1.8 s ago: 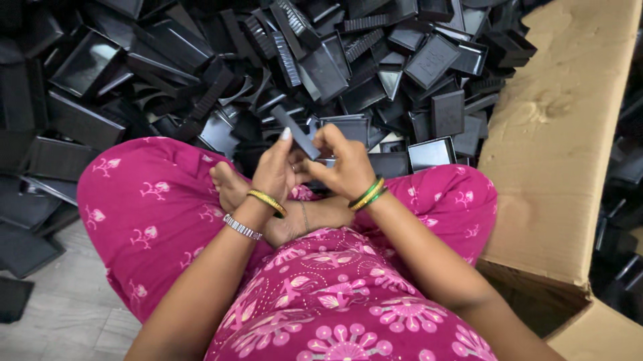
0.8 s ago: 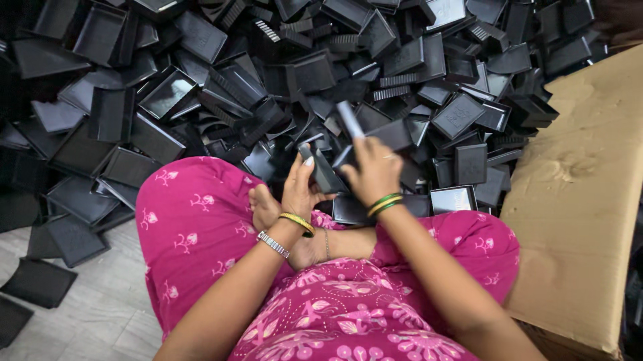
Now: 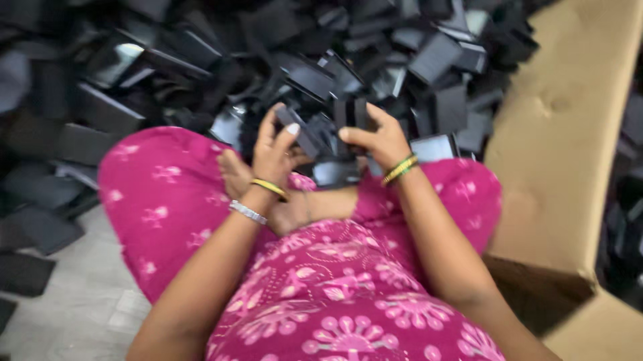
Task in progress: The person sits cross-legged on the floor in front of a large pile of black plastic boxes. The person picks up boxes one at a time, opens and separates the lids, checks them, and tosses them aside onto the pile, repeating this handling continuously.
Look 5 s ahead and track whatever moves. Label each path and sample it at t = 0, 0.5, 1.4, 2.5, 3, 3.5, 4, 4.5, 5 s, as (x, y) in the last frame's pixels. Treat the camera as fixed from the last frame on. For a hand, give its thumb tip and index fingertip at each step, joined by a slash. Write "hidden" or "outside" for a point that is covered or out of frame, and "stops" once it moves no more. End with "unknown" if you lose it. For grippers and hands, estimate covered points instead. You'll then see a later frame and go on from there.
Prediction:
black plastic box tray: (298, 131) (316, 153) (280, 130) (311, 147) (334, 175) hidden hidden hidden hidden
black ribbed box lid: (351, 122) (342, 132) hidden (324, 140) (343, 165) hidden hidden hidden hidden
black plastic box tray: hidden hidden hidden hidden (329, 137) (329, 137) (336, 133) (295, 148) (311, 150)
black ribbed box lid: hidden hidden hidden hidden hidden hidden hidden (369, 94) (335, 160)
left hand: (292, 130)/(282, 107) (311, 147)/(307, 118) (269, 123)/(265, 104) (308, 141)/(310, 122) (314, 160)/(319, 145) (299, 136)/(307, 133) (303, 143)/(310, 156) (264, 125)/(288, 115) (303, 144)/(304, 117)
right hand: (345, 135)/(352, 105) (341, 144)/(334, 128) (311, 174)/(321, 147) (312, 176)/(330, 140) (347, 182)/(347, 157) (581, 135)/(592, 141) (344, 144)/(348, 142) (354, 124)/(350, 112) (335, 145)/(342, 121)

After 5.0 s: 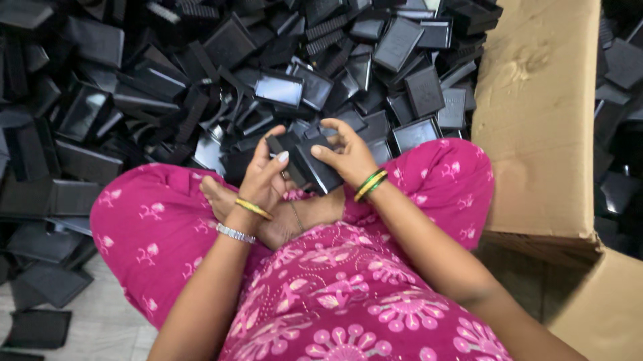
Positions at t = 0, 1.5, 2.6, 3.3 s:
black plastic box tray: (424, 91) (424, 91) (347, 124) (303, 162)
left hand: (283, 155)/(281, 128) (292, 156)/(303, 154) (290, 154)/(296, 153) (295, 154)/(290, 129)
right hand: (315, 149)/(318, 123) (615, 89)/(617, 101) (349, 146)/(347, 104) (318, 163)/(313, 140)

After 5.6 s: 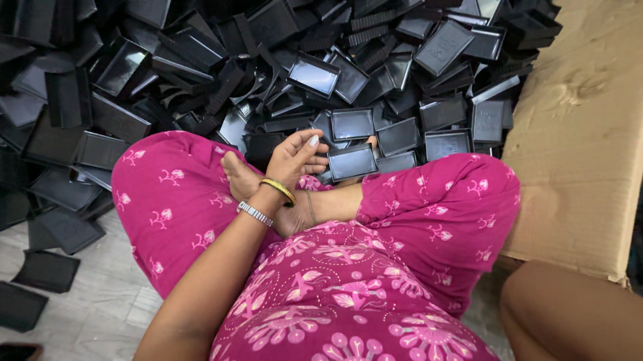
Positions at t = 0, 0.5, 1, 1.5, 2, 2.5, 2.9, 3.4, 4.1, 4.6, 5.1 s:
black plastic box tray: (443, 46) (443, 46) (432, 68) (421, 87) (411, 106) (411, 106) (411, 106) (411, 106) (411, 106) (416, 106) (322, 145)
black plastic box tray: (352, 161) (352, 161) (352, 161) (352, 161) (347, 157) (324, 156) (329, 158) (348, 169) hidden hidden hidden
black ribbed box lid: hidden hidden hidden (390, 128) (369, 133) (344, 139) (336, 152) (351, 166) hidden hidden hidden
left hand: (313, 141)/(320, 134) (313, 145)/(320, 138) (311, 147)/(318, 141) (310, 142)/(317, 138) (312, 135)/(317, 132) (320, 149)/(319, 118) (324, 152)/(321, 123) (327, 156)/(334, 144) (316, 141)/(322, 134) (330, 152)/(338, 144) (299, 130)/(333, 138)

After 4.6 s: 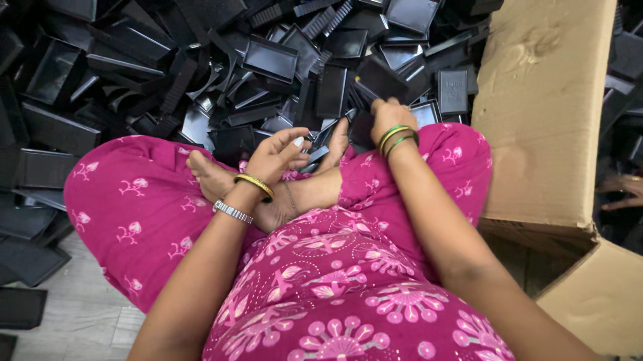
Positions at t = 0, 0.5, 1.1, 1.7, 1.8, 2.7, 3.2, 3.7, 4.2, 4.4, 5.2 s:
black plastic box tray: (381, 81) (289, 132) (276, 131) (290, 136) (290, 134) outside hidden hidden hidden hidden hidden
black ribbed box lid: hidden hidden (307, 118) (297, 130) (297, 128) outside hidden hidden hidden hidden hidden
black plastic box tray: hidden (382, 106) (382, 106) (382, 106) (382, 106) (382, 106) (390, 95) (296, 144) (293, 139) (297, 148) (280, 145)
black ribbed box lid: hidden hidden hidden hidden hidden hidden hidden hidden (374, 69) (310, 113) (286, 126)
left hand: (300, 139)/(308, 130) (264, 119)/(301, 123) (259, 116)/(285, 107) (293, 134)/(280, 102) (293, 135)/(281, 100) (286, 130)/(291, 118) (286, 131)/(292, 123) (279, 131)/(289, 128) (284, 135)/(284, 108) (281, 129)/(282, 109) (261, 116)/(269, 98)
right hand: (379, 120)/(374, 110) (308, 92)/(316, 94) (332, 115)/(327, 97) (309, 138)/(302, 117) (299, 157)/(300, 122) (631, 90)/outside (395, 98)/(407, 84) (304, 147)/(310, 128) (388, 70)/(397, 72) (326, 116)/(335, 120) (300, 150)/(300, 121)

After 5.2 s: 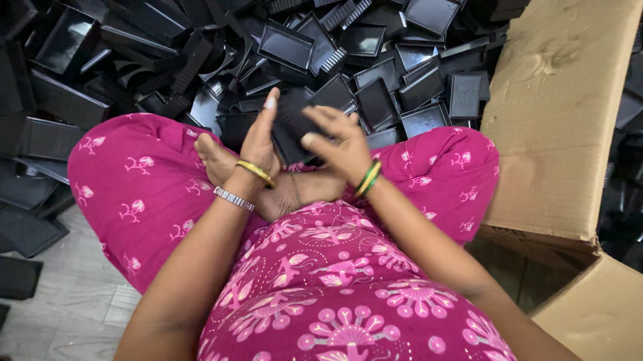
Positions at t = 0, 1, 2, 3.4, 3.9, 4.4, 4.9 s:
black plastic box tray: (289, 135) (315, 133) hidden hidden hidden hidden hidden
black ribbed box lid: (296, 117) (318, 130) hidden hidden hidden hidden hidden
black plastic box tray: (377, 103) (377, 103) (370, 92) (309, 136) (290, 114) (348, 101) hidden
black ribbed box lid: hidden hidden hidden (318, 134) (294, 108) (353, 97) hidden
left hand: (272, 105)/(281, 88) (294, 119)/(299, 104) (288, 118)/(297, 110) (321, 143)/(309, 99) (284, 101)/(290, 101) (304, 120)/(309, 113) (285, 112)/(294, 112)
right hand: (308, 143)/(310, 113) (325, 143)/(313, 129) (382, 76)/(387, 76) (319, 119)/(322, 108) (301, 145)/(310, 112) (384, 110)/(388, 102) (444, 72)/(448, 63)

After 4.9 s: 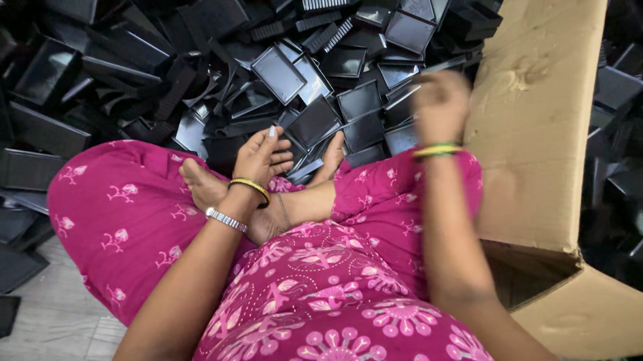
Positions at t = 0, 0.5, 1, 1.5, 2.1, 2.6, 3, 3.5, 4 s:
black plastic box tray: (312, 123) (303, 141) (274, 145) (279, 141) (282, 142) (301, 148) (509, 72) hidden hidden
black ribbed box lid: hidden hidden (297, 96) (298, 117) (296, 131) (309, 143) (511, 70) hidden hidden
black plastic box tray: hidden hidden hidden hidden hidden hidden (317, 131) (317, 131) (307, 119)
left hand: (272, 131)/(281, 130) (292, 141)/(291, 128) (260, 130)/(267, 112) (276, 133)/(271, 112) (280, 135)/(271, 109) (281, 141)/(286, 127) (275, 131)/(280, 122) (274, 135)/(282, 129) (277, 137)/(276, 125)
right hand: (425, 89)/(428, 80) (323, 123)/(314, 113) (319, 93)/(328, 80) (300, 158)/(308, 140) (302, 146)/(300, 125) (302, 165)/(298, 134) (510, 108)/(536, 74) (338, 85)/(329, 75) (303, 96)/(304, 85)

